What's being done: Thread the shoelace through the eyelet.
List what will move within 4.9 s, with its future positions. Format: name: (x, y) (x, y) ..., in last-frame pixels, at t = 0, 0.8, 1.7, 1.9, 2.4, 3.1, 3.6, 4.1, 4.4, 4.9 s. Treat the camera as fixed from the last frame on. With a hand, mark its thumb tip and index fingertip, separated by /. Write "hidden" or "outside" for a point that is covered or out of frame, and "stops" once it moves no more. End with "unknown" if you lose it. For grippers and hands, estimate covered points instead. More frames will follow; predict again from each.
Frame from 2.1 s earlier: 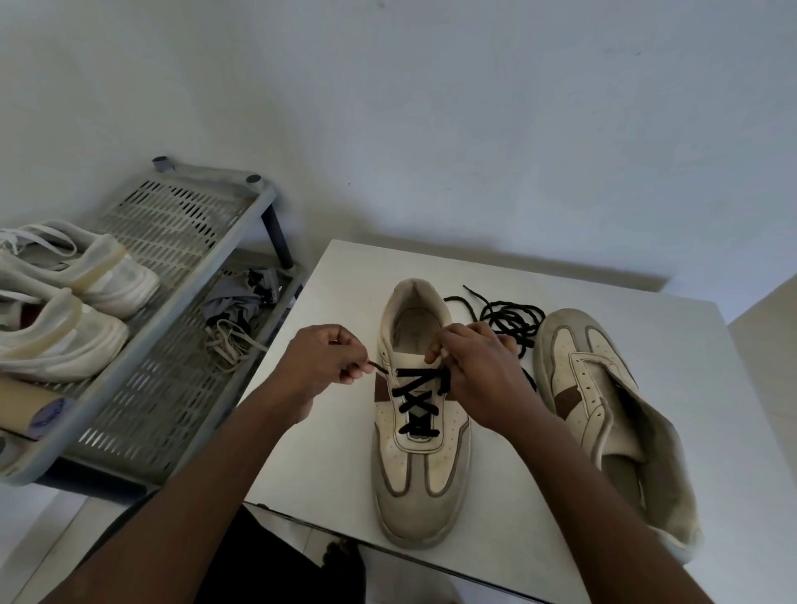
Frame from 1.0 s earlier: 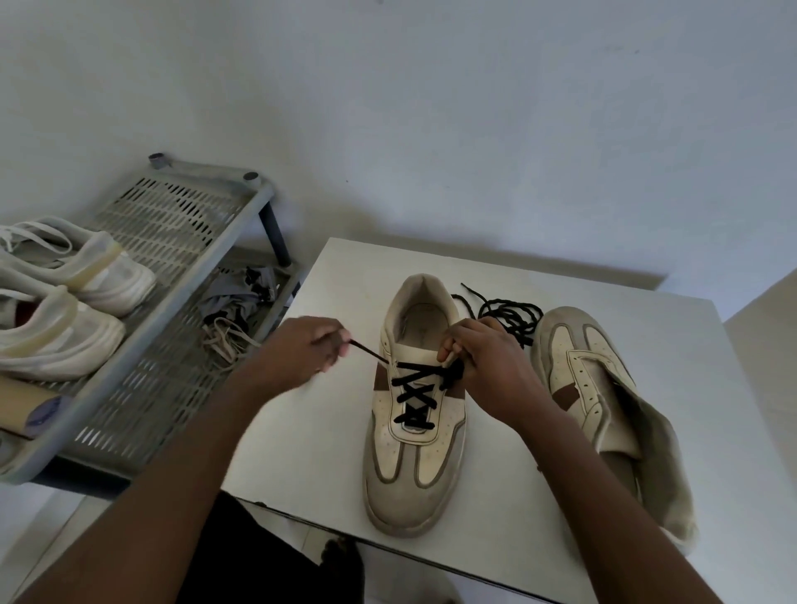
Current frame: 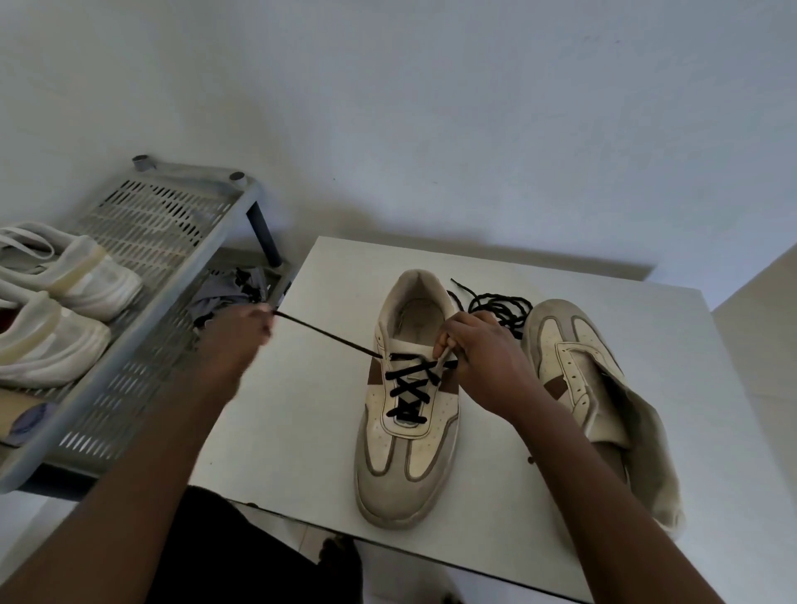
beige sneaker with brown stripe: (408, 401) (407, 400) (406, 399) (406, 399) (406, 397) (403, 399) (404, 403) (405, 418) stops
black shoelace: (407, 380) (407, 383) (408, 383) (413, 389) (407, 376) (403, 378) (400, 387) (403, 407) stops
left hand: (262, 310)/(273, 321) (378, 355)/(384, 359) (399, 338)/(408, 322) (437, 354)/(439, 317) (337, 312)/(355, 302) (364, 350)/(409, 319) (366, 351)/(386, 339) (386, 367)/(391, 352) stops
right hand: (453, 352)/(436, 350) (447, 345)/(433, 348) (451, 379)/(466, 370) (484, 300)/(484, 321) (493, 257)/(477, 246) (568, 216)/(540, 204) (413, 347)/(394, 323) (398, 355)/(392, 349) (402, 350)/(388, 347) (411, 353)/(420, 341)

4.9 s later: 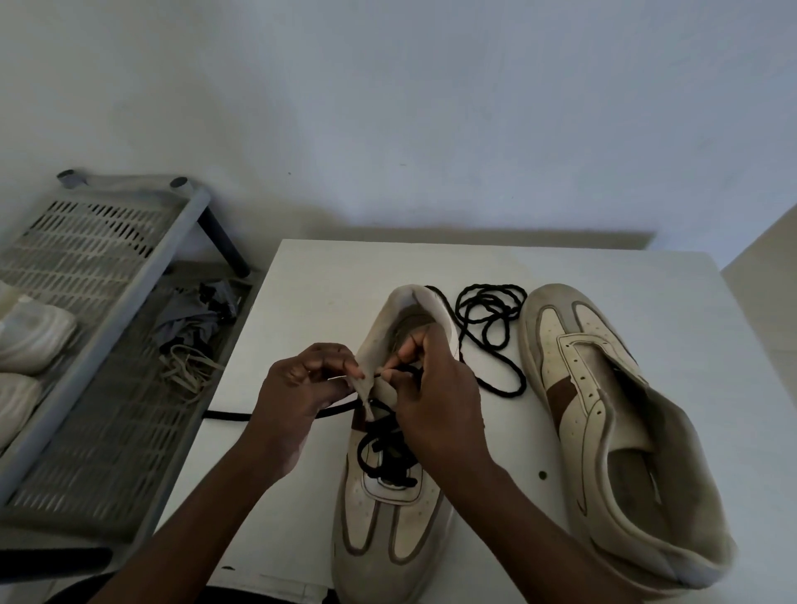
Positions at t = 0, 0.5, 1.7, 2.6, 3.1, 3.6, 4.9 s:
black shoelace: (386, 446) (388, 448) (387, 442) (386, 419) (382, 426) (391, 421) (385, 428)
left hand: (362, 388)/(361, 379) (362, 380)/(371, 352) (353, 375)/(360, 373) (119, 350)/(139, 343) (323, 347)/(336, 366) (252, 334)/(250, 316) (318, 385)/(304, 411)
right hand: (391, 371)/(399, 358) (381, 370)/(399, 370) (382, 372)/(378, 366) (416, 346)/(431, 378) (414, 346)/(426, 374) (412, 350)/(426, 377) (413, 350)/(422, 361)

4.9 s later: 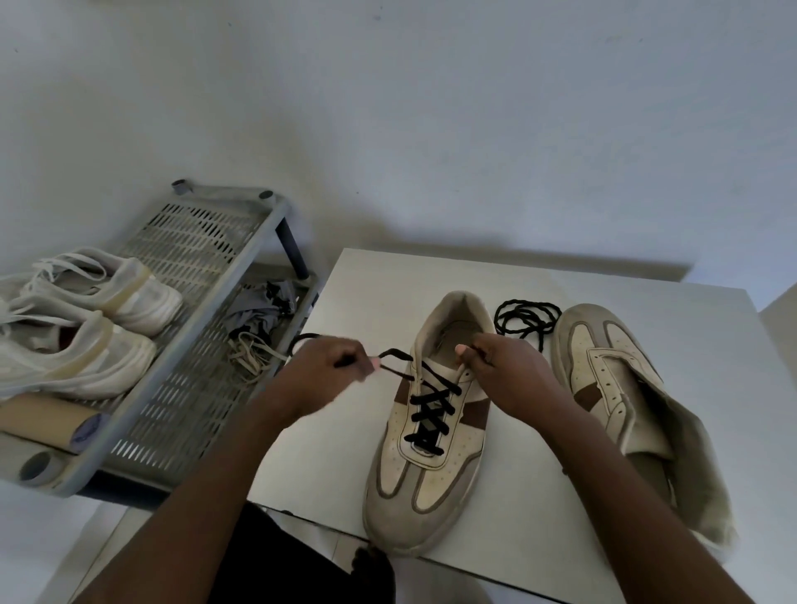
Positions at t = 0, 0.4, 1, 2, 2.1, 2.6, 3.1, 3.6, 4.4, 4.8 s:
left hand: (378, 364)/(367, 383) (389, 321)/(382, 325) (434, 345)/(433, 350) (377, 324)/(385, 340) (352, 304)/(364, 320) (395, 316)/(407, 333) (347, 292)/(374, 324) (296, 278)/(319, 273) (432, 356)/(438, 352) (452, 366)/(459, 361)
right hand: (459, 344)/(465, 357) (417, 352)/(415, 355) (404, 376)/(408, 324) (468, 314)/(450, 316) (474, 306)/(458, 313) (411, 344)/(398, 321) (466, 319)/(449, 307) (471, 364)/(467, 326) (470, 374)/(456, 353) (475, 372)/(463, 366)

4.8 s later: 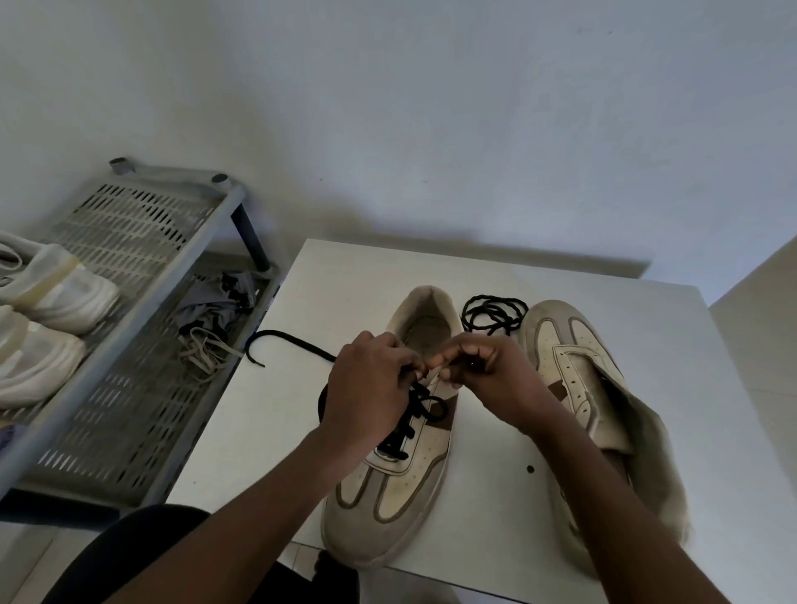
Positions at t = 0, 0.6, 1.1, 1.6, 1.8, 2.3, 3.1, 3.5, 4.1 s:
beige sneaker with brown stripe: (394, 428) (396, 427) (395, 428) (397, 430) (416, 431) (424, 437) stops
black shoelace: (406, 416) (406, 415) (404, 415) (406, 414) (419, 409) (425, 432) (425, 426) (425, 429) (424, 422)
left hand: (419, 366)/(425, 360) (424, 361)/(429, 354) (425, 365)/(431, 339) (428, 350)/(429, 332) (410, 331)/(422, 347) (461, 372)/(461, 346) (441, 372)/(442, 349) (443, 368)/(441, 350) (445, 362)/(446, 359)
right hand: (442, 371)/(430, 365) (446, 371)/(449, 365) (448, 374)/(444, 368) (439, 372)/(441, 372) (469, 362)/(467, 371) (468, 371)/(456, 373) (499, 316)/(512, 304) (443, 384)/(447, 382) (495, 324)/(518, 277)

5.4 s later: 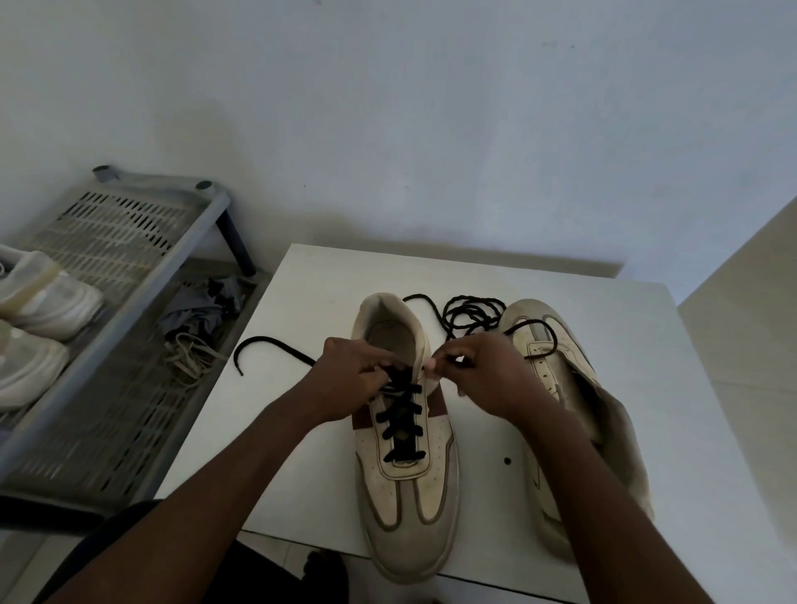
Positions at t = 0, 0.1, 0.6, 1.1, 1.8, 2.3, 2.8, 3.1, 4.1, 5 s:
beige sneaker with brown stripe: (403, 435) (404, 435) (410, 433) (415, 427) (332, 350) (352, 376) (348, 378) (351, 383) (372, 396) (406, 387)
black shoelace: (401, 411) (401, 411) (406, 409) (412, 407) (323, 310) (343, 320) (341, 326) (335, 328) (350, 338) (397, 334)
left hand: (384, 366)/(410, 365) (373, 372)/(403, 367) (364, 371)/(400, 362) (367, 395)/(374, 375) (324, 337)/(315, 345) (352, 345)/(369, 341) (323, 354)/(315, 366) (318, 332)/(308, 343) (298, 307)/(282, 327) (168, 257)/(170, 298)
right hand: (424, 362)/(424, 373) (441, 347)/(442, 367) (446, 347)/(458, 346) (407, 367)/(414, 349) (396, 325)/(415, 295) (390, 367)/(384, 352) (399, 333)/(394, 356) (420, 287)/(424, 305) (386, 351)/(400, 354) (426, 344)/(434, 350)

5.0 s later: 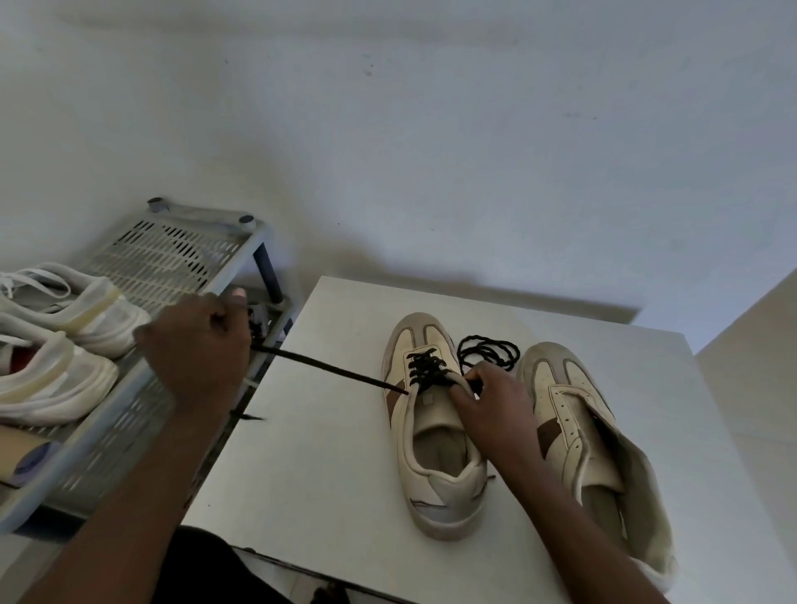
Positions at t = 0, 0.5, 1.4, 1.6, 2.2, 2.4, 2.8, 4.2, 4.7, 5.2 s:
beige sneaker with brown stripe: (433, 423) (397, 423) (363, 400) (362, 397) (352, 390) stops
black shoelace: (426, 371) (401, 363) (395, 377) (377, 355) (364, 353) (398, 356) stops
black shoelace: (487, 351) (487, 351) (487, 351) (485, 357) (522, 388) (510, 438) (538, 438) (516, 349) (529, 357) (539, 343)
left hand: (228, 291)/(223, 327) (379, 395)/(387, 359) (396, 377)/(403, 349) (422, 409)/(430, 376) (371, 403)/(407, 366) (444, 395)/(445, 355) (447, 375)/(454, 381) (342, 307)/(338, 309) (439, 351)/(451, 363) (394, 340)/(387, 334)
right hand: (453, 382)/(460, 388) (417, 375)/(428, 389) (503, 392)/(475, 359) (467, 403)/(460, 370) (535, 342)/(528, 344) (496, 379)/(492, 381) (500, 377)/(499, 376) (594, 353)/(592, 349) (547, 363)/(547, 374) (640, 361)/(647, 322)

